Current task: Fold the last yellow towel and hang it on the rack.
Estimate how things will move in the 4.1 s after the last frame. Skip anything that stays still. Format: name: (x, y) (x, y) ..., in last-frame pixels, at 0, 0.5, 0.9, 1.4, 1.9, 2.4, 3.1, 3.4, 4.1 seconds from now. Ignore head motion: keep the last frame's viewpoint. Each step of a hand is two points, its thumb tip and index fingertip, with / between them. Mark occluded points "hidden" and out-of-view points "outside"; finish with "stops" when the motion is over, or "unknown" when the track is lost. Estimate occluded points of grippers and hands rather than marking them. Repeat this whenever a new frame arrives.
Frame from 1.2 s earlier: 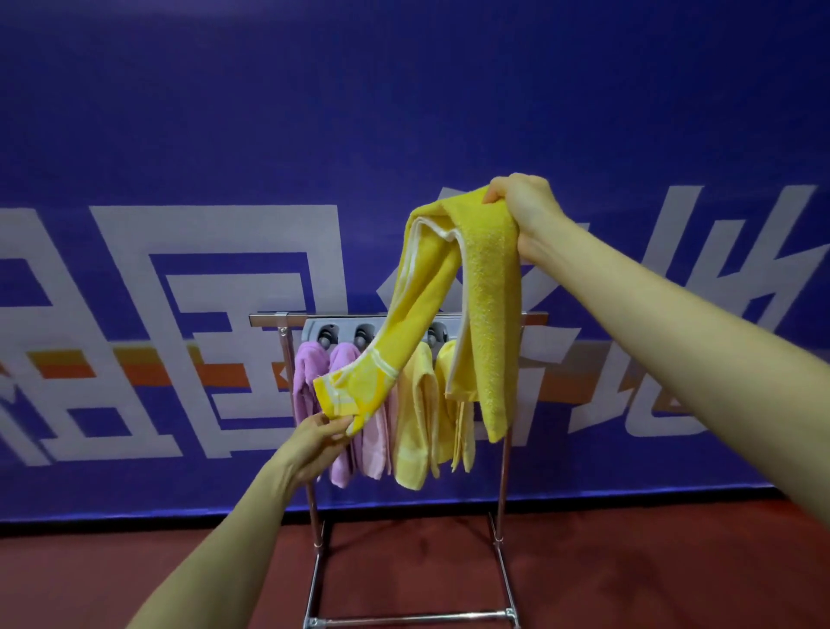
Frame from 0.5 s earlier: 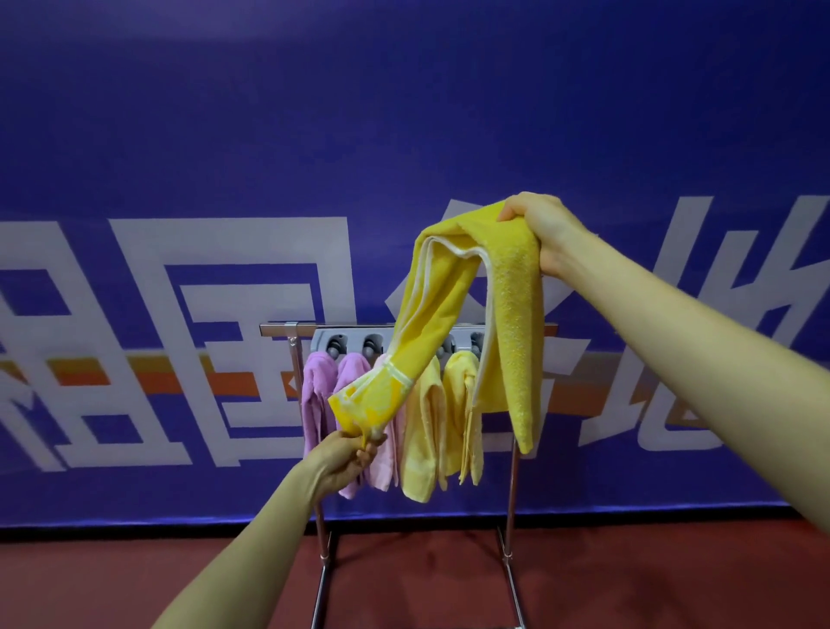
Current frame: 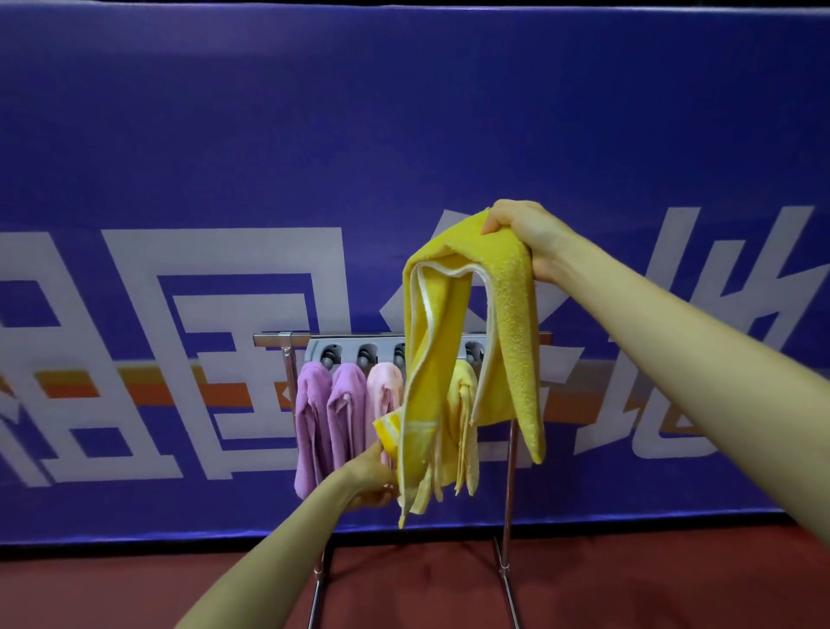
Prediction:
yellow towel with white trim: (467, 253) (515, 292) (538, 308) (515, 352) (547, 353) (557, 350) (505, 372) (498, 378) (491, 399)
left hand: (406, 490)/(412, 451) (409, 313)/(422, 310) (485, 361)/(500, 371) (491, 320)/(501, 335) (516, 394)/(502, 392) (523, 380)/(522, 388) (495, 361)/(482, 365) stops
right hand: (484, 234)/(504, 222) (497, 273)/(497, 253) (528, 293)/(534, 271) (550, 330)/(541, 333) (566, 294)/(566, 302) (536, 309)/(544, 316) (513, 349)/(523, 351) (508, 353)/(516, 361) (502, 382)/(502, 394)

